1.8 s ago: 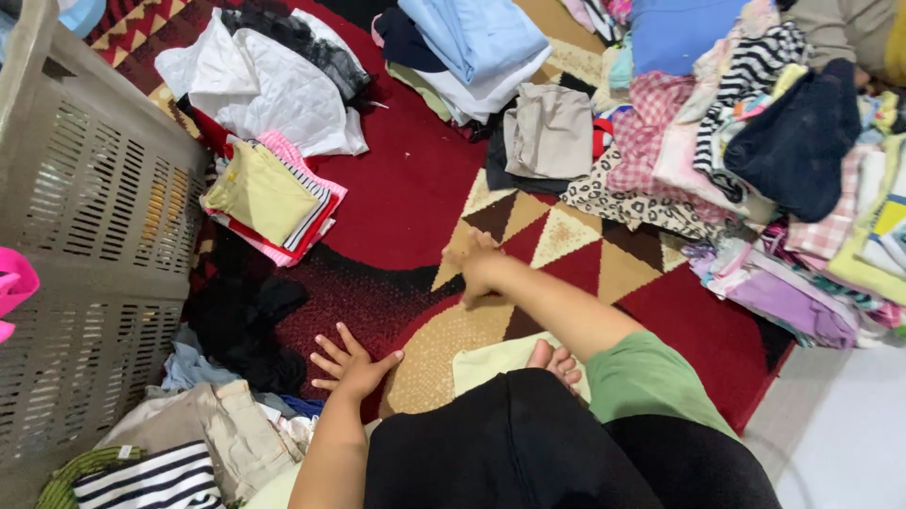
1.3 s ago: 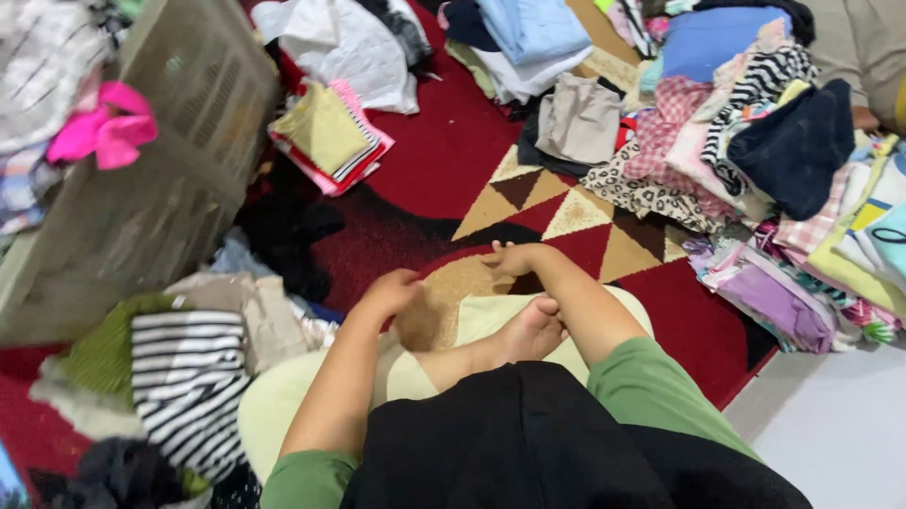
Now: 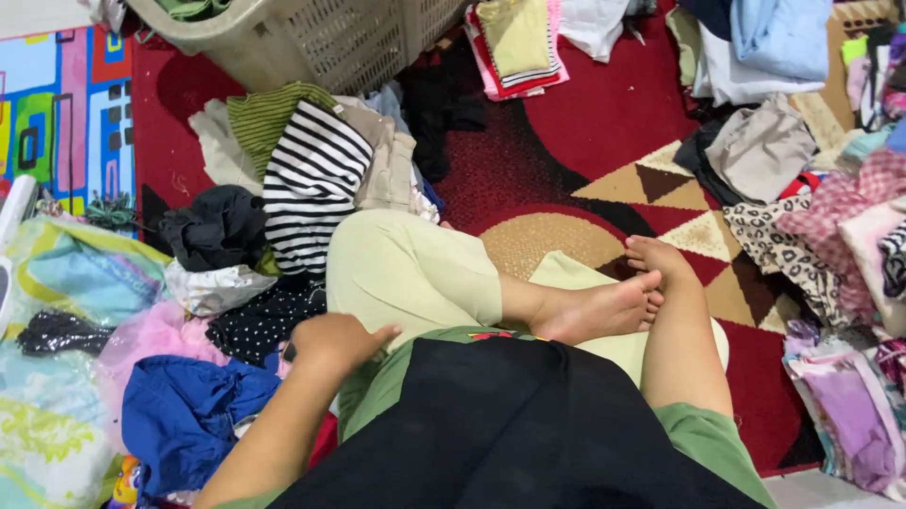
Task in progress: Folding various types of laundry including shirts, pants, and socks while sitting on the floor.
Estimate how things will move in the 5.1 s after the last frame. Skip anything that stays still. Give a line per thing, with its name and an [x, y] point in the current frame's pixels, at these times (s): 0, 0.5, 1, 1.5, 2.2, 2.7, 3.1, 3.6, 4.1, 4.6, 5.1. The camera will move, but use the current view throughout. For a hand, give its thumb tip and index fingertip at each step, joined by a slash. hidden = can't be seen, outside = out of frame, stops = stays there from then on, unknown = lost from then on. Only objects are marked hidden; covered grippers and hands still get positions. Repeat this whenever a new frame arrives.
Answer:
black and white striped pants: [311, 184] [311, 184] [311, 184] [311, 184] [331, 171] [369, 205] [376, 232] [428, 275] [426, 276] [428, 278] [444, 285]
left hand: [398, 329]/[347, 346] [415, 323]/[365, 337] [415, 318]/[378, 330] [364, 234]/[352, 228] [340, 200]/[343, 203] [398, 259]/[350, 213] [380, 278]/[388, 260] [431, 335]/[420, 310] [395, 314]/[365, 297] [396, 345]/[367, 318] [380, 365]/[366, 326]
right hand: [628, 239]/[636, 236] [623, 235]/[629, 229] [576, 263]/[583, 238] [497, 319]/[507, 259] [499, 322]/[501, 268] [504, 315]/[506, 263] [506, 316]/[506, 262] [505, 315]/[503, 255] [503, 289]/[507, 246] [508, 275]/[516, 265] [560, 276]/[558, 236]

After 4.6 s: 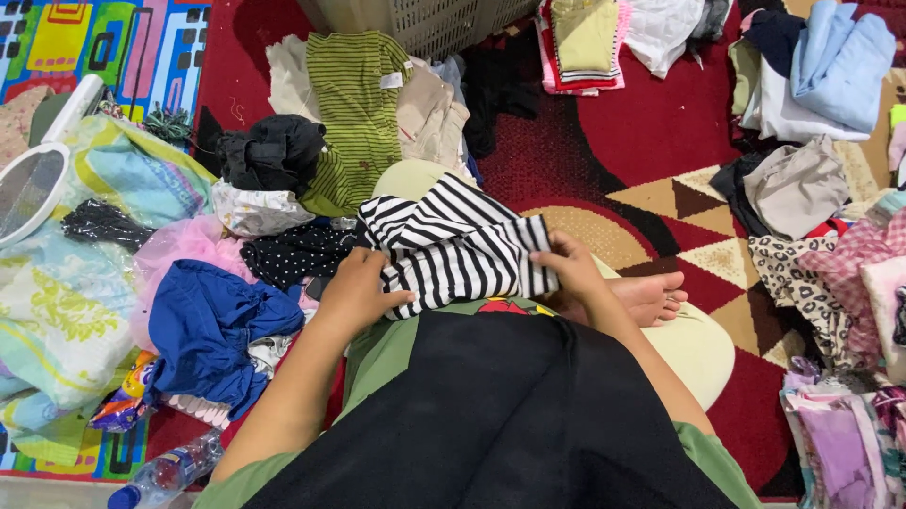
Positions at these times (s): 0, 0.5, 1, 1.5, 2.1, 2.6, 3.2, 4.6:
black and white striped pants: [447, 249] [464, 256] [469, 246] [545, 138] [496, 244] [485, 246] [479, 234] [492, 245]
left hand: [408, 299]/[385, 269] [390, 313]/[383, 275] [377, 272]/[371, 255] [424, 94]/[428, 75] [388, 273]/[405, 258] [392, 271]/[401, 255] [397, 224]/[388, 203] [435, 204]/[449, 209]
right hand: [528, 258]/[536, 250] [579, 266]/[585, 226] [610, 240]/[613, 231] [739, 153]/[740, 145] [636, 318]/[628, 318] [626, 307]/[623, 305] [582, 276]/[595, 260] [517, 211]/[507, 174]

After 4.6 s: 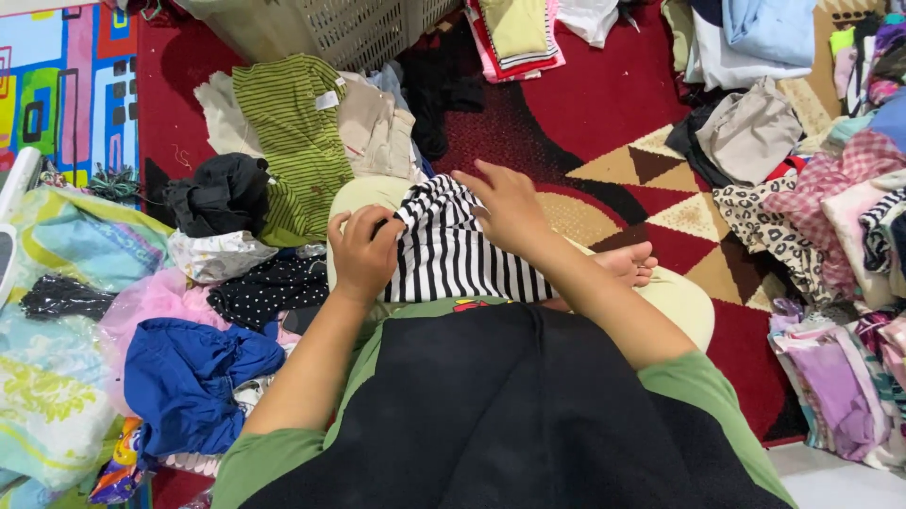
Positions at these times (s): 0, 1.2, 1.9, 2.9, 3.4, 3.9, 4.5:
black and white striped pants: [453, 252] [447, 262] [448, 259] [441, 241] [434, 237] [499, 207] [596, 224]
left hand: [387, 222]/[403, 225] [353, 263]/[371, 264] [394, 260]/[364, 259] [364, 271]/[348, 268] [403, 244]/[392, 245] [474, 276]/[462, 229] [433, 264]/[410, 230]
right hand: [475, 210]/[456, 175] [528, 287]/[519, 275] [524, 262]/[561, 259] [515, 214]/[522, 194] [427, 313]/[420, 246] [515, 211]/[533, 178] [640, 192]/[660, 185]

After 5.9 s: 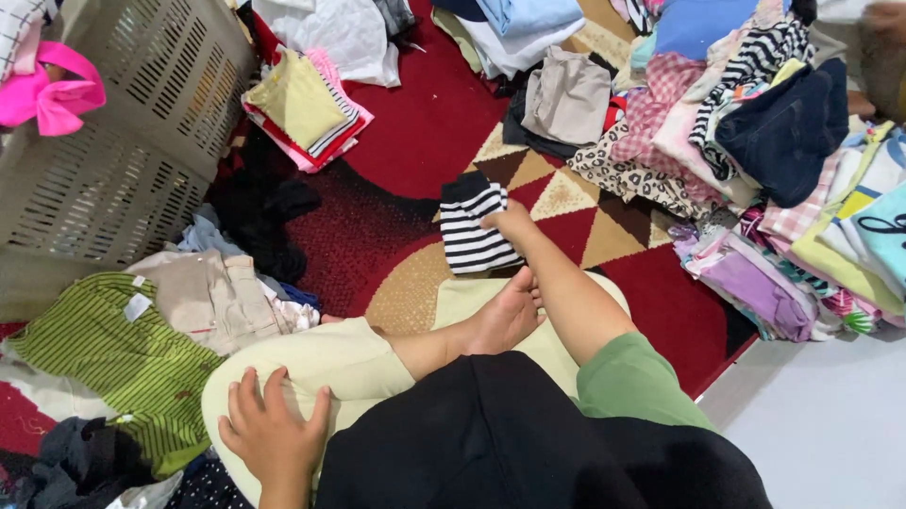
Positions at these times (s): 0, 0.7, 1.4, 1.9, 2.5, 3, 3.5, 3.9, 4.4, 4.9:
black and white striped pants: [477, 223] [609, 57] [600, 90] [577, 97] stops
green striped shirt: [116, 361] [116, 361] [116, 361] [116, 361] [116, 361] [116, 361] [105, 338] [101, 328] [139, 389] [376, 336]
left hand: [325, 394]/[280, 374] [323, 399]/[283, 383] [324, 404]/[287, 386] [325, 397]/[290, 379] [317, 377]/[285, 362] [190, 366]/[166, 358] [176, 331]/[164, 344] [180, 329]/[159, 340] [67, 393]/[62, 381] [340, 290]/[359, 284]
right hand: [488, 225]/[487, 212] [601, 100]/[591, 63] [533, 118]/[568, 78] [518, 167]/[546, 147] [491, 242]/[517, 190] [487, 263]/[503, 215] [473, 272]/[490, 226] [477, 267]/[492, 231] [490, 241]/[502, 219] [425, 315]/[415, 303]

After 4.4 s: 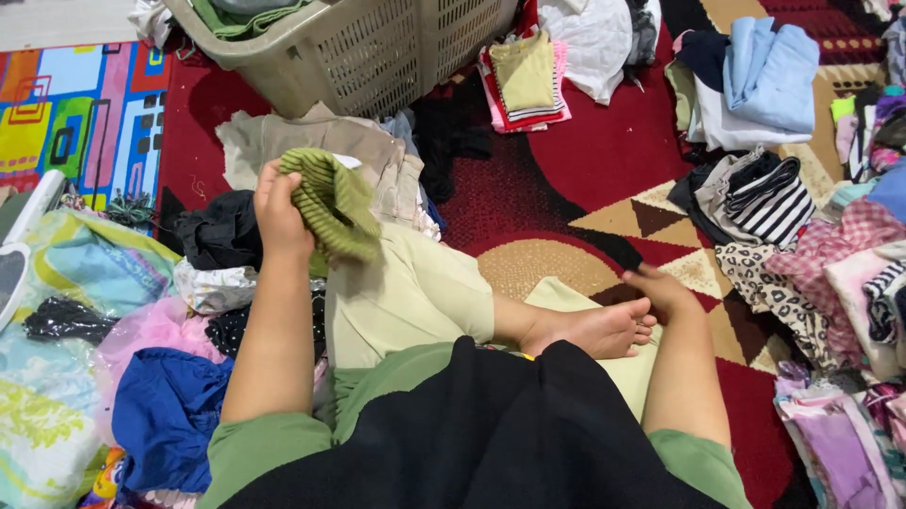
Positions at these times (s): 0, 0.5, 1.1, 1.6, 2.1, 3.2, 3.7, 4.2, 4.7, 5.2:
green striped shirt: [330, 205] [497, 284] [550, 295] [526, 254] [529, 248] [523, 269] [523, 271] [523, 260] [531, 238] [511, 305]
left hand: [292, 176]/[294, 166] [487, 233]/[500, 239] [489, 309]/[497, 298] [452, 232]/[449, 221] [422, 220]/[431, 244] [493, 215]/[470, 219] [477, 269]/[465, 264] [490, 238]/[482, 241] [468, 213]/[482, 204] [452, 325]/[437, 334]
right hand: [616, 276]/[633, 267] [540, 295]/[538, 280] [583, 283]/[584, 261] [582, 276]/[590, 245] [612, 260]/[609, 247] [587, 261]/[579, 254] [580, 283]/[579, 254] [594, 267]/[589, 252] [595, 277]/[603, 251] [595, 356]/[582, 342]

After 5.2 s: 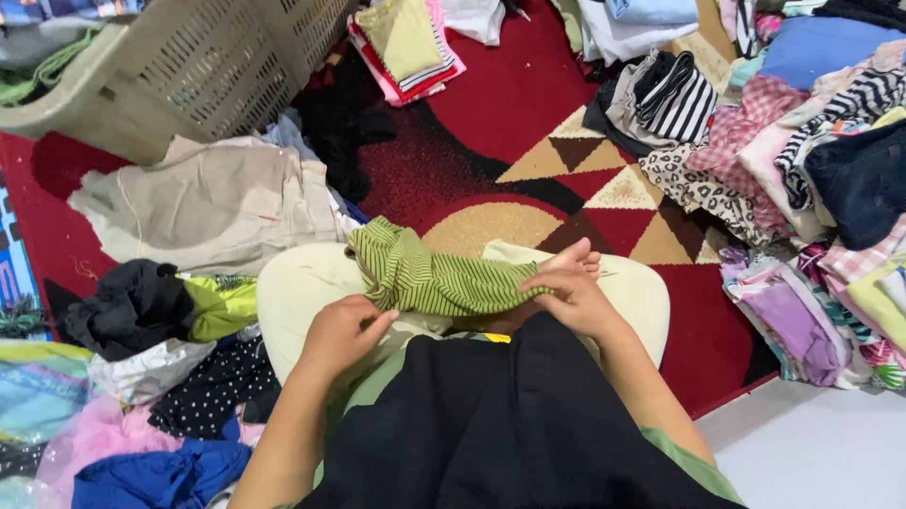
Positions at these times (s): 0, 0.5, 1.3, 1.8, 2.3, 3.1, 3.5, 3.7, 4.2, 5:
green striped shirt: [442, 277] [457, 269] [498, 155] [485, 134] [476, 171] [475, 180] [478, 164] [476, 166] [477, 166] [478, 183]
left hand: [390, 316]/[379, 328] [389, 279]/[375, 263] [401, 145]/[408, 136] [433, 196]/[419, 192] [418, 203]/[389, 167] [403, 202]/[398, 193] [427, 135]/[423, 128] [432, 125]/[407, 96] [409, 194]/[405, 191] [404, 219]/[394, 220]
right hand: [539, 298]/[523, 288] [565, 270]/[555, 256] [634, 148]/[626, 137] [570, 181]/[564, 171] [537, 231]/[535, 224] [535, 231]/[531, 227] [542, 206]/[539, 198] [549, 196]/[560, 182] [544, 213]/[555, 208] [549, 211]/[552, 210]

